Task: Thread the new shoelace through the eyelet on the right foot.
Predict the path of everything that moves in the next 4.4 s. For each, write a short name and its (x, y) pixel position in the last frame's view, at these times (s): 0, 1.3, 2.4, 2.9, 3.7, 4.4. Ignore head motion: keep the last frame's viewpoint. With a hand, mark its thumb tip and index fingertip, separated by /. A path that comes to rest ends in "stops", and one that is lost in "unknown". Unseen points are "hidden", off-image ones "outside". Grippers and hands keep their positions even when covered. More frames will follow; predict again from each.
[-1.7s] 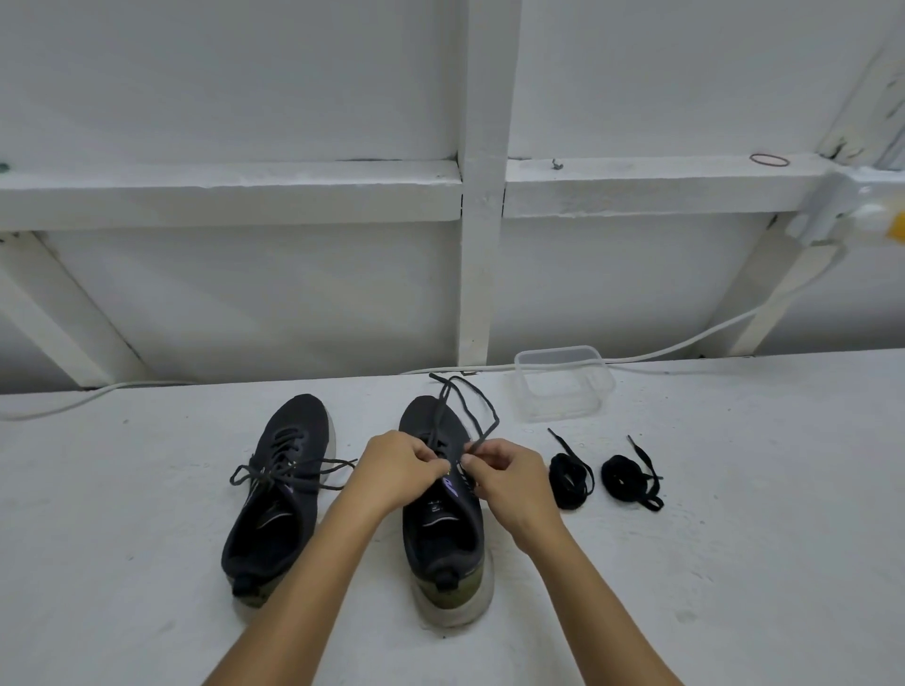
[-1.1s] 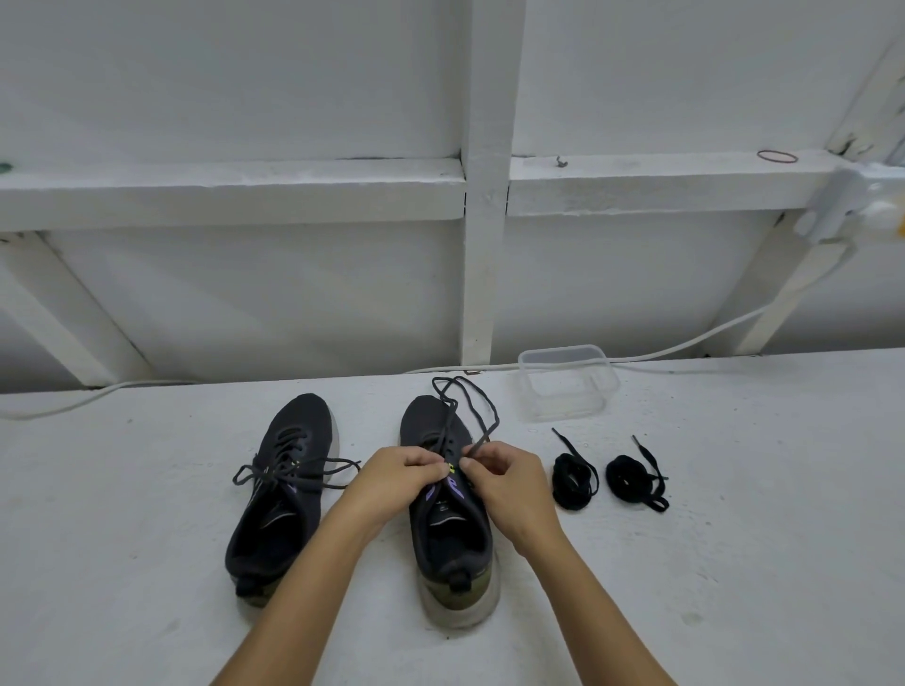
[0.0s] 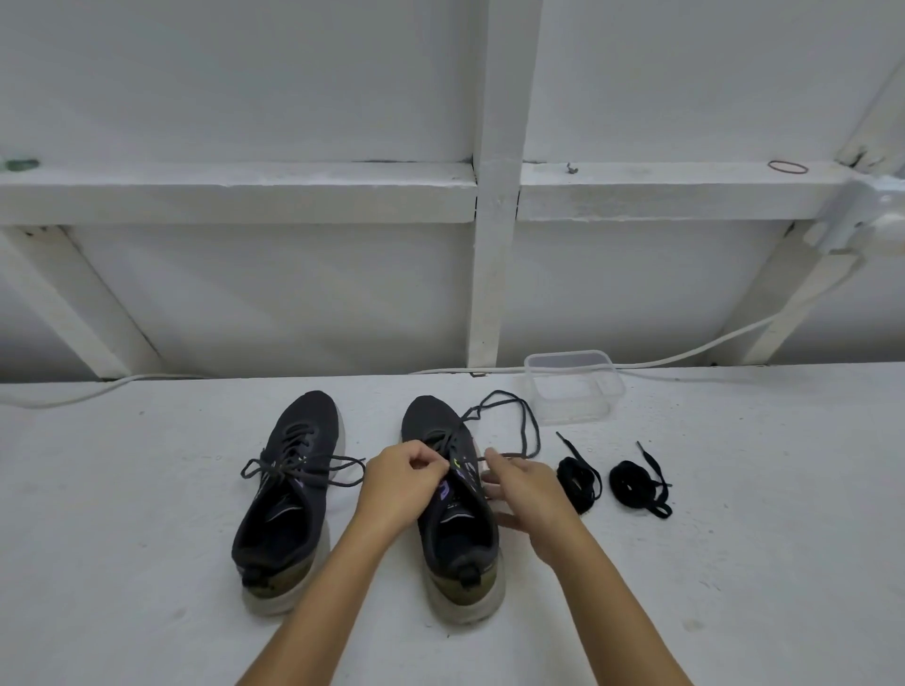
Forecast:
dark grey shoelace: (493, 421) (456, 434) (421, 445) (415, 442) (429, 444) (427, 430)
left hand: (439, 464)/(446, 468) (439, 432)/(437, 443) (381, 405)/(376, 430) (390, 419)/(398, 438) (386, 391)/(389, 412) (408, 346)/(410, 374)
right hand: (484, 449)/(476, 470) (444, 481)/(457, 487) (437, 458)/(442, 473) (443, 439)/(450, 452) (417, 483)/(434, 480) (426, 457)/(443, 425)

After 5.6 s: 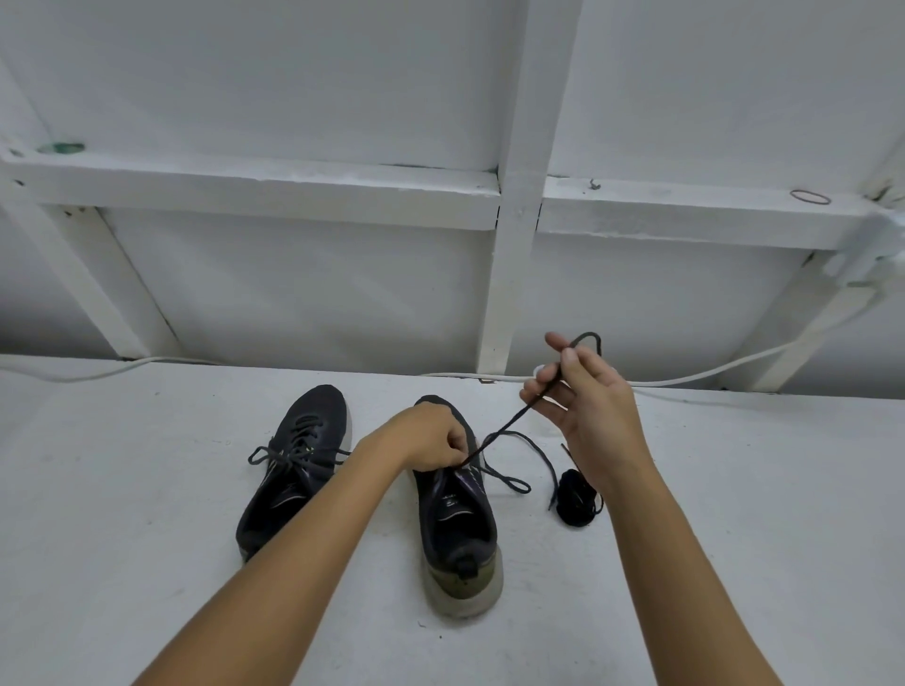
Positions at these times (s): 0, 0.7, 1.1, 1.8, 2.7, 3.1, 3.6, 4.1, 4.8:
dark grey shoelace: (495, 436) (443, 378) (470, 394) (476, 453) (473, 453) (460, 441) (463, 430) (466, 424) (458, 438)
left hand: (462, 453)/(462, 462) (450, 271)/(475, 283) (447, 392)/(450, 401) (399, 418)/(408, 399) (436, 453)/(421, 471) (436, 413)/(424, 436) (418, 393)/(410, 418) (419, 389)/(420, 410) (425, 443)/(426, 443)
right hand: (562, 351)/(543, 338) (435, 394)/(429, 394) (493, 349)/(473, 373) (514, 443)/(523, 457) (496, 444)/(491, 444) (462, 427)/(454, 433) (471, 406)/(470, 419) (484, 392)/(480, 413) (457, 467)/(457, 470)

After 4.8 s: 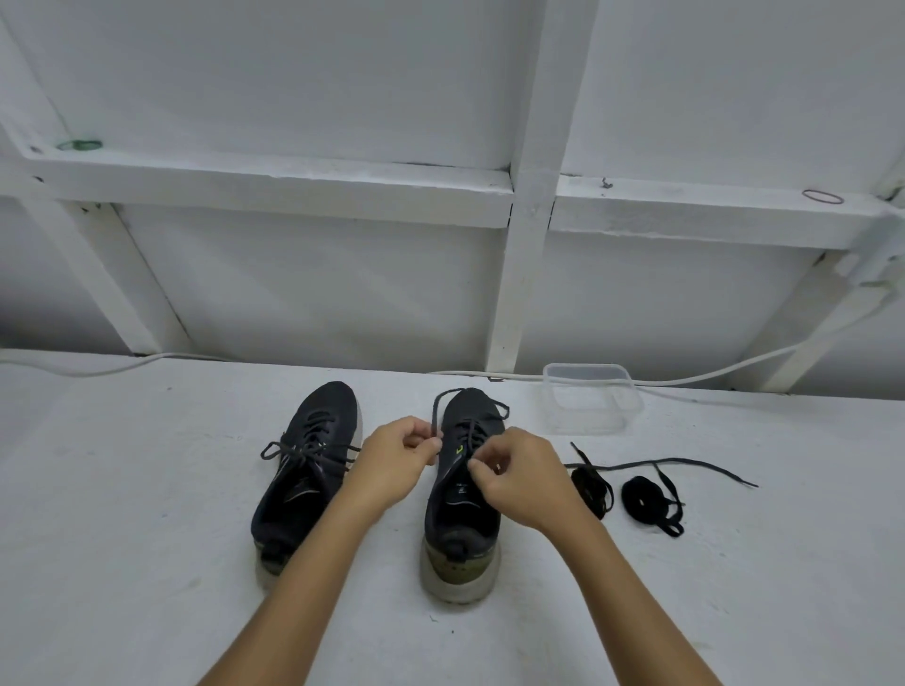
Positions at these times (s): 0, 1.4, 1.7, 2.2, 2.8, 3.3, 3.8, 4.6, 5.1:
dark grey shoelace: (470, 434) (466, 442) (474, 441) (485, 440) (485, 443) (491, 445) (482, 440) (493, 443) (486, 470)
left hand: (437, 439)/(438, 439) (435, 458)/(433, 478) (445, 453)/(453, 438) (458, 408)/(471, 387) (477, 397)/(471, 388) (486, 400)/(492, 385) (393, 411)/(406, 406) (473, 481)/(455, 481) (473, 481)/(454, 478)
right hand: (469, 463)/(469, 466) (476, 447)/(472, 463) (507, 443)/(490, 454) (501, 451)/(484, 466) (501, 456)/(488, 472) (503, 462)/(490, 476) (505, 457)/(493, 470) (533, 374)/(520, 397) (488, 483)/(501, 503)

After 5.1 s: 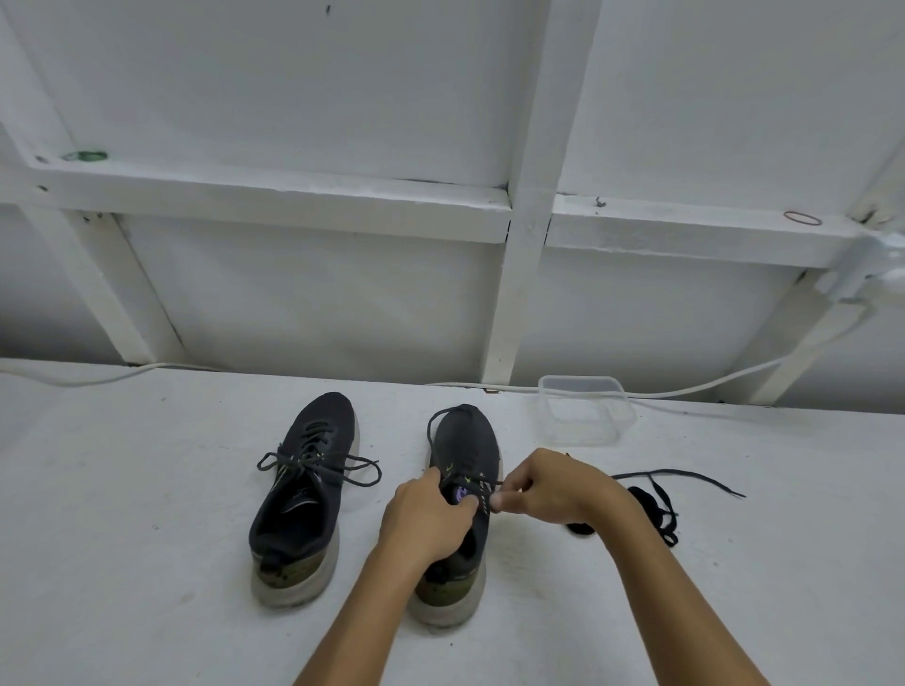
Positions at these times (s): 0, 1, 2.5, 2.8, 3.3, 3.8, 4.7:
dark grey shoelace: (485, 480) (493, 483) (495, 453) (508, 446) (512, 433) (468, 426) (467, 423)
left hand: (472, 491)/(452, 489) (464, 491)/(454, 485) (432, 436)/(430, 437) (505, 452)/(508, 440) (495, 423)/(502, 381) (370, 376)/(373, 390) (399, 367)/(407, 372)
right hand: (487, 493)/(499, 513) (504, 488)/(520, 504) (513, 460)/(512, 465) (510, 429)/(515, 443) (516, 413)/(524, 432) (574, 435)/(559, 451) (539, 464)/(521, 470)

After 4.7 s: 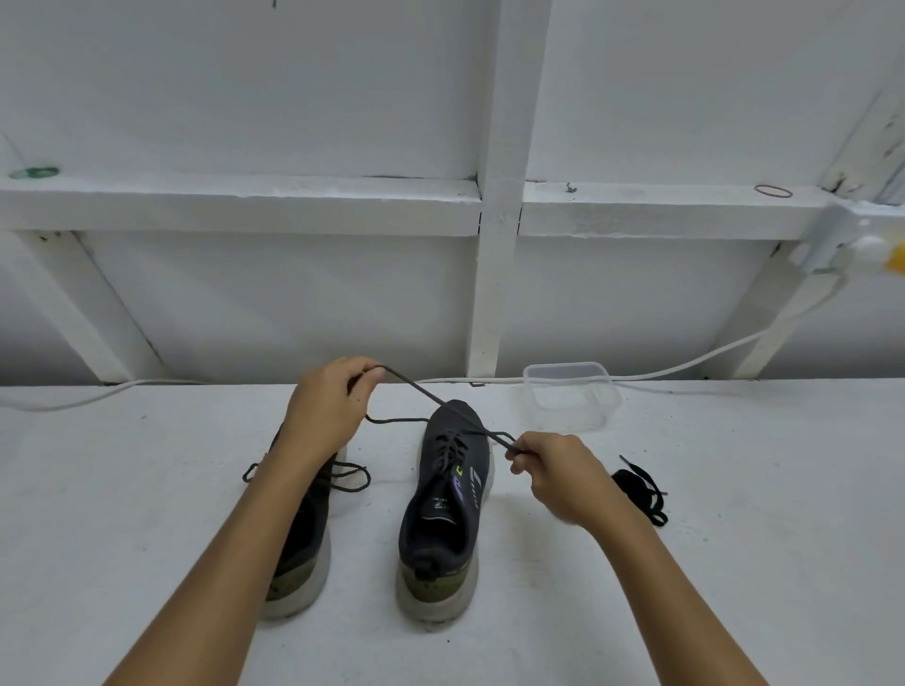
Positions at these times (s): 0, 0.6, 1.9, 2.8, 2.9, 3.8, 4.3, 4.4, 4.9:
black sneaker: (444, 512) (443, 511) (447, 511) (465, 513) (466, 514) (461, 513) (457, 514) (457, 513) (461, 521)
dark grey shoelace: (451, 420) (493, 444) (498, 445) (494, 445) (479, 446) (456, 449) (460, 458) (463, 456) (456, 444)
left hand: (378, 369)/(387, 374) (460, 469)/(448, 480) (454, 489)/(464, 471) (452, 461)/(459, 465) (430, 432)/(435, 441) (416, 405)/(417, 425) (434, 476)/(440, 482) (442, 454)/(444, 473) (440, 403)/(451, 418)
right hand: (526, 456)/(508, 463) (480, 481)/(474, 471) (467, 474)/(463, 469) (493, 483)/(473, 506) (496, 486)/(487, 516) (444, 497)/(453, 486) (445, 499)/(452, 498) (445, 500)/(453, 499) (447, 462)/(445, 455)

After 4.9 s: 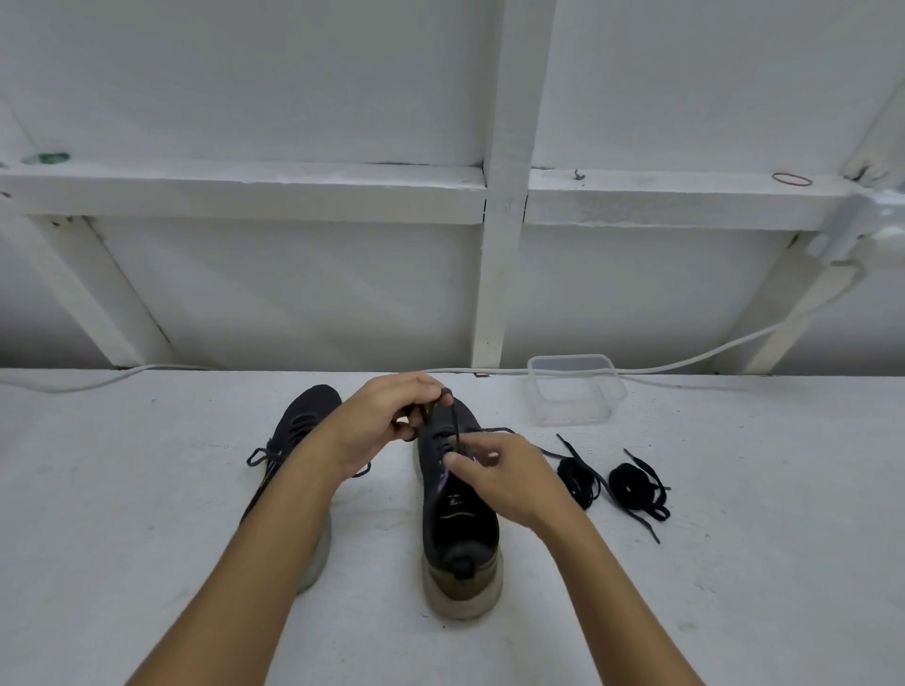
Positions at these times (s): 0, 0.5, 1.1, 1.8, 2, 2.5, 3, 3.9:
dark grey shoelace: (455, 433) (503, 428) (465, 406) (473, 427) (468, 448) (441, 448) (463, 427) (440, 446)
left hand: (439, 391)/(450, 407) (470, 430)/(456, 420) (442, 351)/(446, 346) (430, 400)/(434, 417) (363, 417)/(364, 433) (405, 420)/(409, 436) (365, 467)/(386, 465) (425, 475)/(425, 470)
right hand: (446, 451)/(445, 444) (557, 371)/(525, 375) (505, 402)/(492, 418) (503, 365)/(480, 392) (558, 422)/(576, 452) (424, 430)/(410, 428) (515, 392)/(514, 388) (445, 482)/(443, 476)

